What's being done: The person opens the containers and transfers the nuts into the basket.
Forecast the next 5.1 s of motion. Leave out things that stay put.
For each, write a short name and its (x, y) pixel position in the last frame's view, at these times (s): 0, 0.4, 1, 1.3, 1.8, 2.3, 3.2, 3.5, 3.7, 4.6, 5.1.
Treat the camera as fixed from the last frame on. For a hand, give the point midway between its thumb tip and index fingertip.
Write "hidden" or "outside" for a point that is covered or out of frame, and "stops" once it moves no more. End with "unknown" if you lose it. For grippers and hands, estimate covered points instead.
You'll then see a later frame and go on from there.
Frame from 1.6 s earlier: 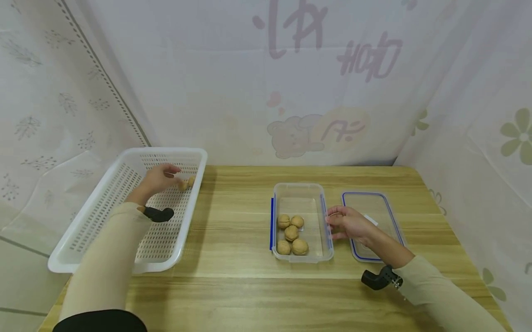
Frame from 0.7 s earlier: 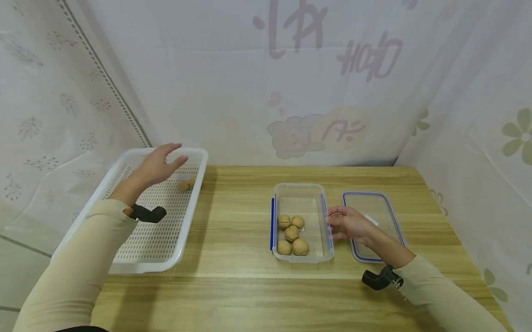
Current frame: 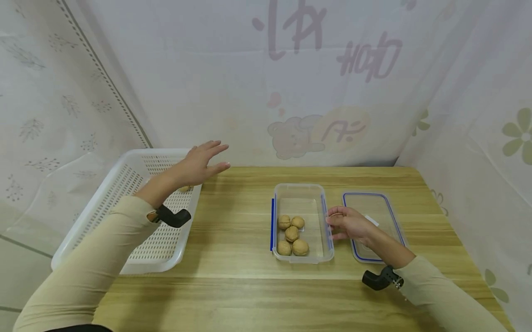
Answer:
light brown walnut: (298, 223) (298, 223) (298, 223) (298, 223) (298, 223) (298, 223) (298, 222) (300, 221) (300, 217) (304, 192) (288, 178)
left hand: (220, 156) (247, 163) (283, 181) (293, 190) (300, 202) (298, 215) (294, 223) (295, 222) (297, 219) (302, 193) (286, 177)

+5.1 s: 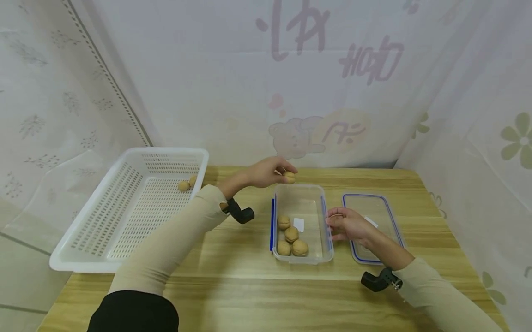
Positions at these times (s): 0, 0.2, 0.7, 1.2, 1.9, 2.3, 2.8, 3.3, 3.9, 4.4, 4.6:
light brown walnut: (289, 178) (281, 169) (252, 163) (227, 161) (191, 163) (175, 169) (168, 182) (172, 186) stops
left hand: (286, 177) (277, 169) (248, 161) (221, 158) (185, 162) (169, 168) (161, 180) (166, 184) (166, 182) (164, 179) (160, 173)

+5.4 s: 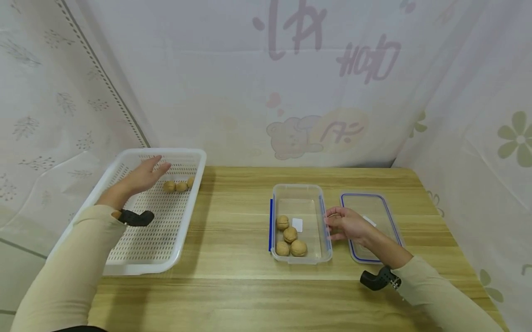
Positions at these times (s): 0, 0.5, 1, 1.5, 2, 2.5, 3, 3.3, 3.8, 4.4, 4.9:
left hand: (155, 159) (175, 158) (191, 157) (207, 161) (228, 164) (254, 170) (273, 180) (284, 185) (294, 204) (289, 213) (283, 220)

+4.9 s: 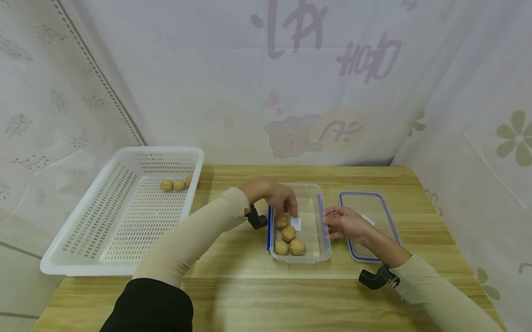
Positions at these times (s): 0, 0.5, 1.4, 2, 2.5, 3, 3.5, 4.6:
light brown walnut: (281, 221) (281, 222) (289, 219) (300, 199) (297, 192) (284, 183) (268, 173) (211, 166)
left hand: (281, 219) (278, 224) (286, 221) (298, 203) (295, 194) (282, 184) (265, 174) (205, 163)

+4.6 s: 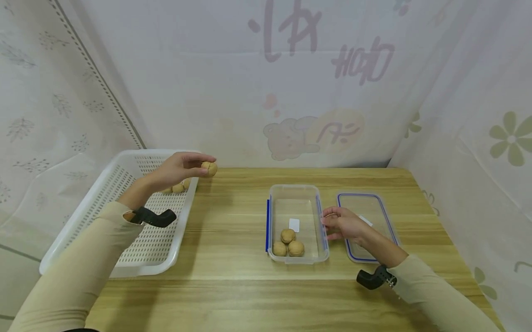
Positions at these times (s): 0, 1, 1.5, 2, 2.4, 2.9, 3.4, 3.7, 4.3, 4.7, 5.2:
light brown walnut: (209, 168) (166, 167) (155, 173) (151, 178) (150, 186) stops
left hand: (204, 165) (158, 166) (147, 171) (145, 175) (145, 185) (145, 185) (147, 183) (147, 176) (151, 157) (170, 152) (195, 155)

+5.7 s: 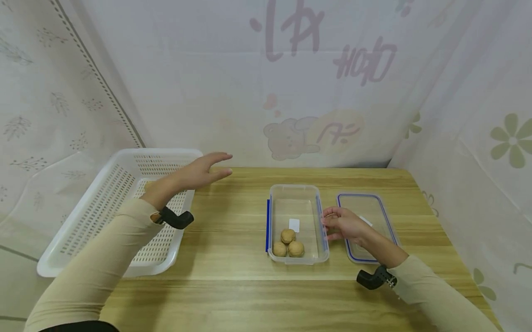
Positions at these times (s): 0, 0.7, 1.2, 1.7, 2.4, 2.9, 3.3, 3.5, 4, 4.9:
light brown walnut: (288, 236) (288, 236) (288, 236) (288, 236) (288, 236) (287, 236) (289, 236) (289, 236) (295, 227) (279, 185)
left hand: (224, 163) (260, 179) (280, 190) (291, 209) (292, 231) (288, 239) (285, 239) (286, 239) (293, 227) (275, 184)

